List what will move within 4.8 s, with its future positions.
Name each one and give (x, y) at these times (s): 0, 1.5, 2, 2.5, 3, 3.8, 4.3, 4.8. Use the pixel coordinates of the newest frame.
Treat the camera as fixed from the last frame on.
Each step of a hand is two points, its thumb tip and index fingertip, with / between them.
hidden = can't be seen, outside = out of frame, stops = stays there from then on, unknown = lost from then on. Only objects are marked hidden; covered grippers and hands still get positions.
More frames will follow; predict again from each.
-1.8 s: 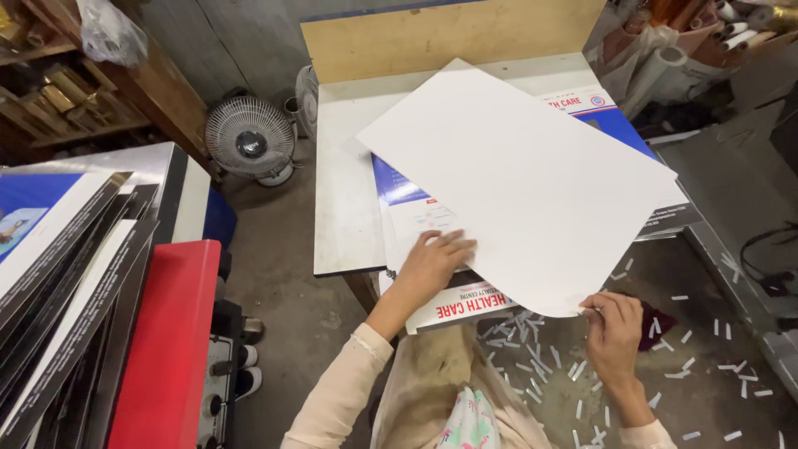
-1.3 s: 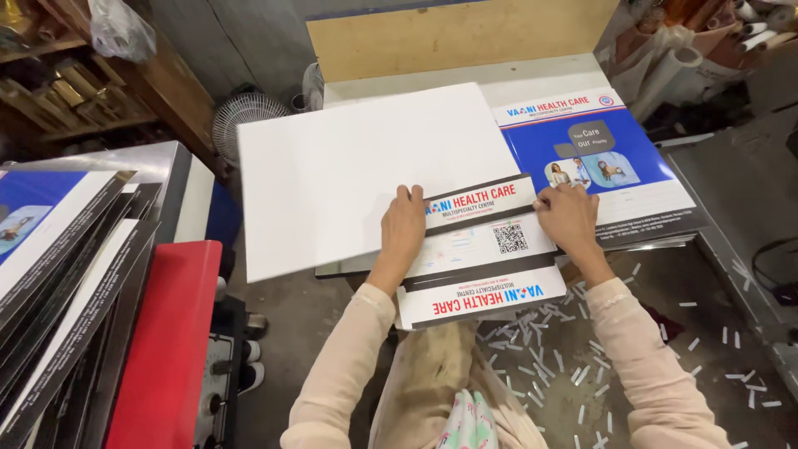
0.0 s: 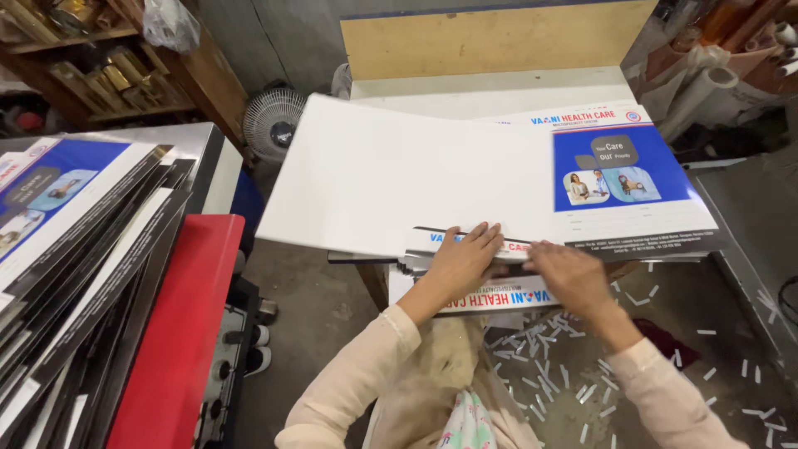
printed health care folder: (418, 178) (91, 161) stops
printed health care folder: (586, 187) (534, 197) (503, 178) (421, 89) (432, 158) (489, 157) (511, 78) (460, 99)
left hand: (504, 271)/(501, 234) (371, 320)/(352, 266) (475, 279)/(428, 209) (476, 195)/(503, 164) (489, 196)/(470, 183) (435, 189)/(461, 164) (401, 159)/(421, 132) (447, 244)/(441, 240)
right hand: (528, 263)/(530, 248) (446, 323)/(400, 253) (504, 186)/(503, 191) (569, 208)/(692, 158) (496, 203)/(506, 181) (585, 291)/(575, 282) (489, 240)/(467, 227) (456, 237)/(451, 234)

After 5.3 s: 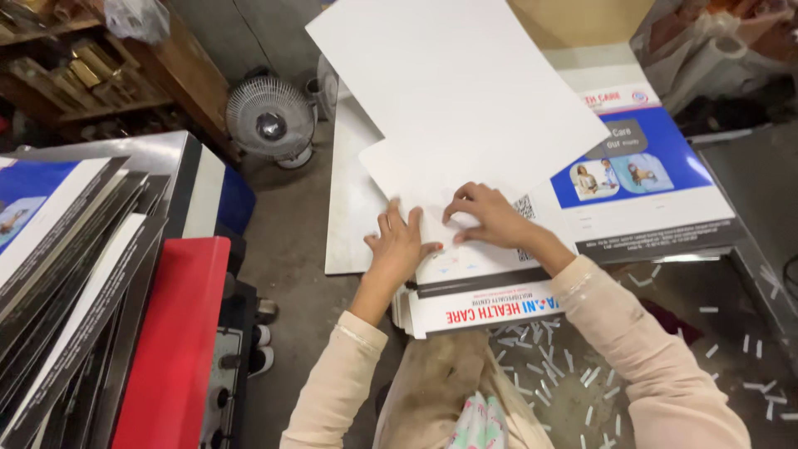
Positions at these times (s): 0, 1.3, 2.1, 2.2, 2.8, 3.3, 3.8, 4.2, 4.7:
printed health care folder: (455, 100) (461, 101) (456, 101) (459, 96) (454, 98) (456, 105) (411, 143) (411, 168) (405, 172)
small white tape backing strip: hidden hidden hidden hidden (452, 233) (545, 219) (643, 205) stops
left hand: (441, 249)/(418, 213) (450, 242)/(458, 231) (453, 242)/(458, 231) (453, 241)/(458, 230) (450, 243)/(454, 236) (454, 238)/(451, 233) (478, 255)/(473, 227) (443, 218)/(420, 189) (442, 225)/(416, 200)
right hand: (456, 241)/(452, 218) (455, 232)/(455, 214) (455, 236)/(455, 231) (456, 238)/(457, 232) (456, 240)/(457, 233) (604, 232)/(623, 198) (534, 251)/(536, 246) (556, 235)/(571, 224) (499, 256)/(540, 203)

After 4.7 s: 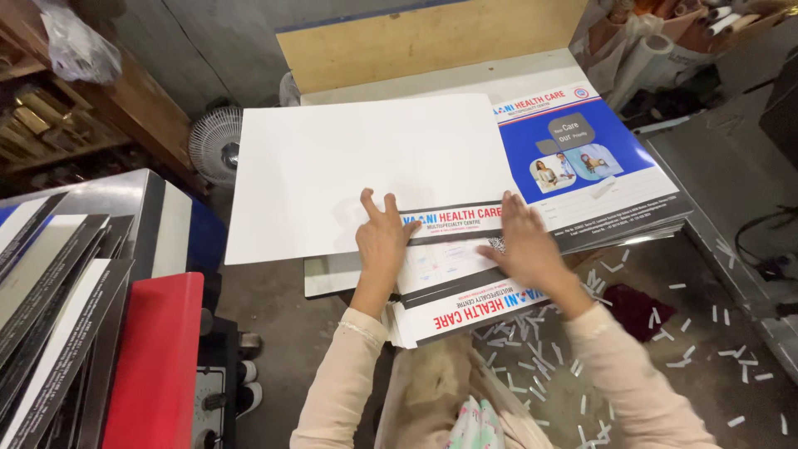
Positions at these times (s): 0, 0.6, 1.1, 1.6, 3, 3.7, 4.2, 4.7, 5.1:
printed health care folder: (372, 177) (390, 160) (262, 107) outside outside stops
printed health care folder: (530, 181) (530, 181) (530, 181) (530, 181) (518, 182) (453, 88) (388, 167) (386, 169) (465, 165)
left hand: (416, 227)/(388, 204) (457, 241)/(430, 197) (232, 195)/(259, 166) outside (378, 303)/(326, 248) (499, 191)/(523, 150) (437, 200)/(417, 200) (418, 221)/(395, 188) (386, 171)/(375, 168)
right hand: (474, 250)/(507, 195) (533, 221)/(525, 214) (337, 255)/(311, 193) outside (460, 317)/(428, 284) (604, 217)/(664, 161) (467, 202)/(478, 199) (541, 208)/(558, 179) (539, 293)/(529, 285)

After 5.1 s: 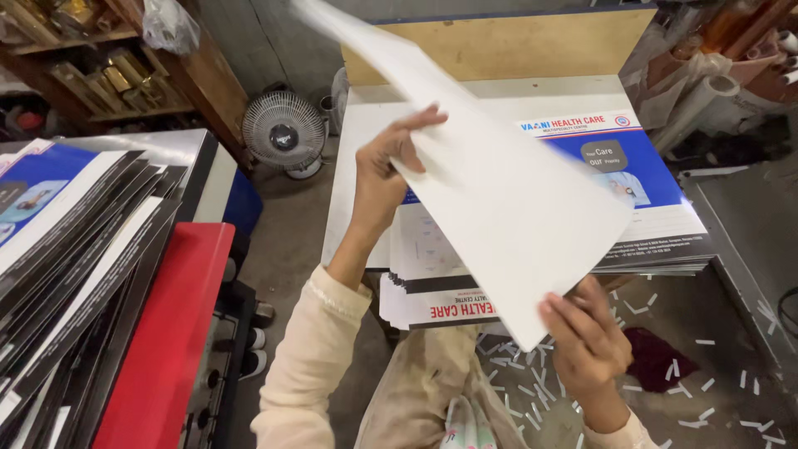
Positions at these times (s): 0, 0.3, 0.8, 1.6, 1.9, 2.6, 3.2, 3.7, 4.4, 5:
printed health care folder: (499, 181) (497, 145) (518, 131) (513, 137) (508, 129) (505, 135) (502, 139) (504, 144) (500, 143) (393, 181)
small white tape backing strip: hidden hidden hidden hidden hidden hidden hidden (448, 240) (526, 199) (596, 162)
left hand: (424, 173)/(415, 169) (398, 165)/(410, 147) (445, 254)/(440, 236) (445, 246)/(446, 239) (447, 248)/(449, 242) (444, 249)/(448, 244) (445, 249)/(445, 241) (443, 247)/(449, 238) (447, 243)/(446, 238) (440, 255)/(437, 234)
right hand: (552, 314)/(544, 303) (502, 297)/(486, 283) (462, 248)/(457, 234) (470, 243)/(467, 228) (453, 239)/(453, 238) (453, 241)/(452, 241) (539, 229)/(548, 224) (450, 246)/(451, 244) (611, 272)/(638, 244) (536, 261)/(548, 248)

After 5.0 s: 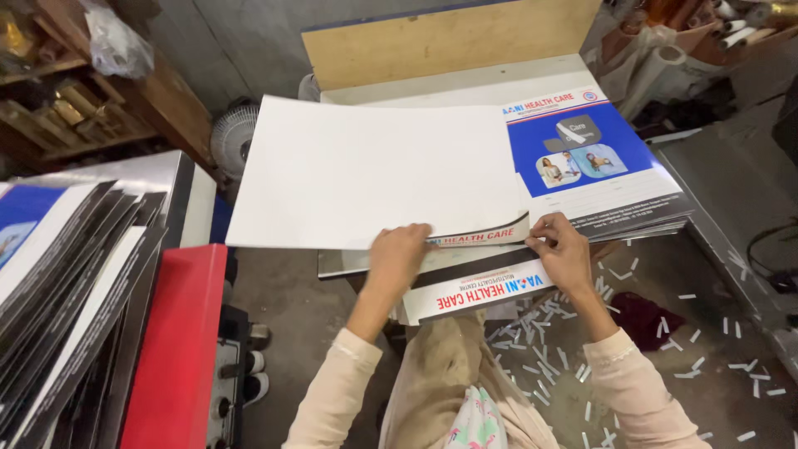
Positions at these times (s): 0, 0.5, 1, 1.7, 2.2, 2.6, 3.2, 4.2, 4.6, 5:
printed health care folder: (380, 175) (387, 177) (394, 183) (392, 170) (182, 135) outside (24, 242) stops
printed health care folder: (542, 185) (542, 185) (542, 185) (542, 185) (542, 185) (542, 185) (535, 184) (551, 88) (417, 158) (412, 165)
left hand: (435, 244)/(429, 224) (437, 225)/(414, 192) (452, 235)/(433, 203) (450, 216)/(450, 204) (91, 249)/(116, 219) outside (290, 297)/(274, 271) (468, 176)/(496, 122) (440, 236)/(449, 222) (472, 205)/(457, 179)
right hand: (529, 239)/(539, 225) (512, 257)/(524, 218) (492, 256)/(520, 202) (505, 214)/(510, 210) (226, 238)/(173, 195) outside (465, 335)/(426, 273) (644, 166)/(678, 151) (497, 244)/(495, 218) (473, 208)/(473, 178)

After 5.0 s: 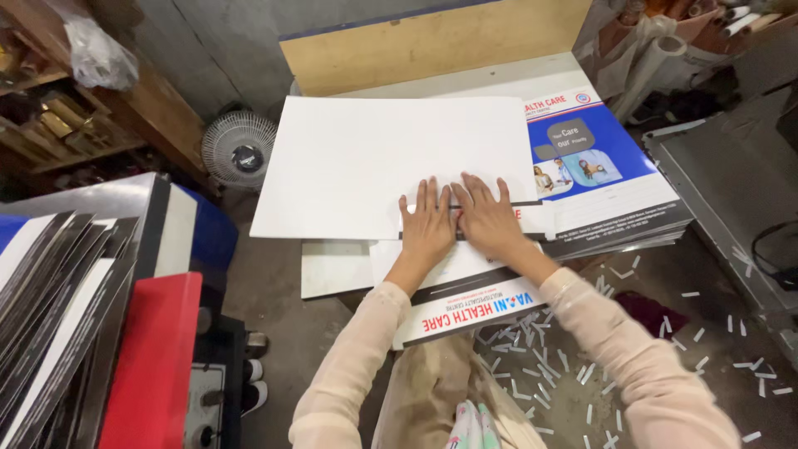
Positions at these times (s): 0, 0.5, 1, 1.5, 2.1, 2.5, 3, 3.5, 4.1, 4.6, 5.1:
printed health care folder: (399, 168) (407, 167) (513, 146) (483, 125) (487, 127) (487, 126) (491, 125) (491, 127) (477, 133) (397, 153) (374, 168)
small white tape backing strip: hidden hidden hidden hidden hidden hidden hidden (434, 246) (685, 203) hidden hidden
left hand: (458, 210)/(442, 183) (418, 233)/(407, 203) (396, 154)/(384, 108) (430, 257)/(425, 251) (416, 282)/(404, 217) (430, 257)/(432, 244) (426, 262)/(434, 251) (425, 259)/(432, 250) (422, 252)/(426, 247) (453, 269)/(444, 251) (425, 226)/(394, 187)
right hand: (458, 213)/(457, 182) (552, 232)/(554, 212) (472, 305)/(458, 294) (434, 255)/(434, 249) (444, 257)/(444, 248) (452, 243)/(446, 233) (434, 251)/(436, 247) (432, 250)/(430, 246) (614, 237)/(634, 224) (508, 250)/(513, 241) (521, 231)/(516, 222)

